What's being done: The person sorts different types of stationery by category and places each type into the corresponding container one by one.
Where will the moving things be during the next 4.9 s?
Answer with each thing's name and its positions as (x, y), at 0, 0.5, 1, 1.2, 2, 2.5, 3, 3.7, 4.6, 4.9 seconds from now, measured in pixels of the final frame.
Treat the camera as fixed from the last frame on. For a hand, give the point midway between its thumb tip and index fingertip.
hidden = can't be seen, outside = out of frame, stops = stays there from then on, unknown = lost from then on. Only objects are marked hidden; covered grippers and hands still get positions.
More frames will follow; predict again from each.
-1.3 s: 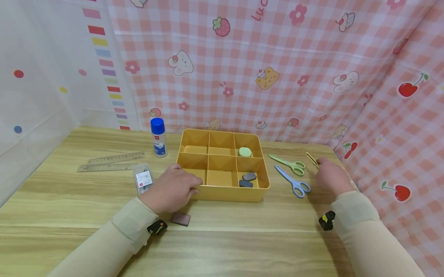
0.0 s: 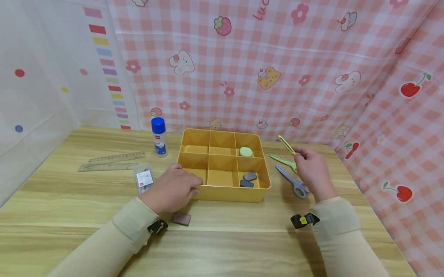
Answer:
yellow scissors: (289, 148) (273, 148) (262, 149) (254, 154) (241, 165) (242, 167) (238, 169) (229, 168) (225, 179) (225, 179)
right hand: (290, 150) (274, 150) (261, 152) (255, 157) (242, 166) (242, 167) (239, 168) (232, 172) (226, 179) (226, 179)

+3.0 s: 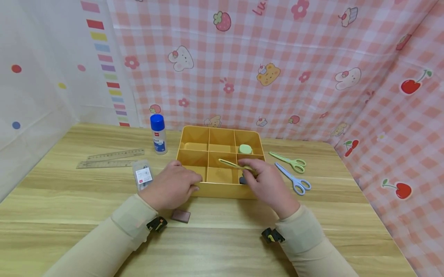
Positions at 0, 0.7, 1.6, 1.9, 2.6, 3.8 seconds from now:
yellow scissors: (237, 166) (228, 165) (225, 177) (225, 176) (221, 179) (219, 179)
right hand: (239, 166) (231, 169) (225, 177) (225, 177) (224, 178) (221, 181)

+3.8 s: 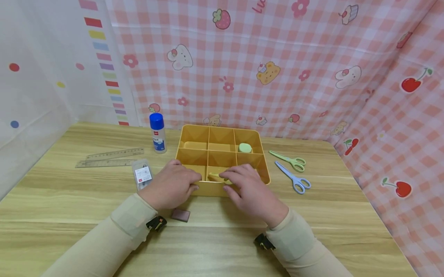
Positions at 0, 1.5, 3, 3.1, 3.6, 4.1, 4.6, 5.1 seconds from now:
right hand: (220, 180) (218, 180) (217, 183) (217, 182) (217, 182) (246, 160) (288, 175) (293, 189)

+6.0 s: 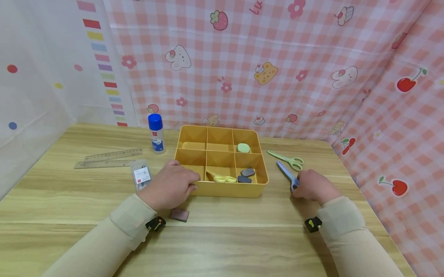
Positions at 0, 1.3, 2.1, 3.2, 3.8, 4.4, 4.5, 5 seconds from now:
blue scissors: (291, 177) (274, 159) (252, 165) (232, 174) (227, 176) stops
right hand: (294, 189) (274, 173) (255, 180) (236, 184) (228, 182) (225, 177) (225, 176) (221, 175)

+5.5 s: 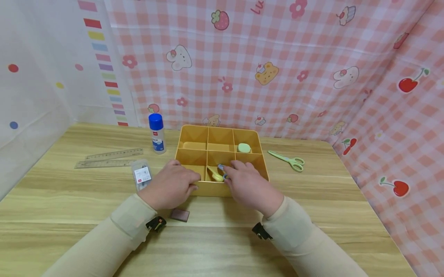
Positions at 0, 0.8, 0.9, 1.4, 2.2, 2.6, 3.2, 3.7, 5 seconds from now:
right hand: (222, 173) (217, 172) (217, 172) (217, 172) (222, 168) (236, 160) (281, 146) (294, 155) (289, 165)

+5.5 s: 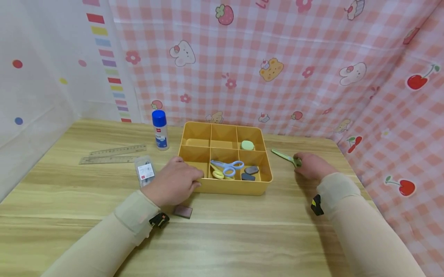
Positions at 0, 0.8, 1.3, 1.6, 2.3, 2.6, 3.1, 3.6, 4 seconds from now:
green scissors: (289, 158) (291, 162) (293, 158) (293, 151) (265, 148) (253, 155) (242, 161) (236, 166) (230, 167)
right hand: (291, 162) (291, 167) (292, 164) (290, 159) (267, 156) (257, 162) (248, 168) (245, 172) (237, 173)

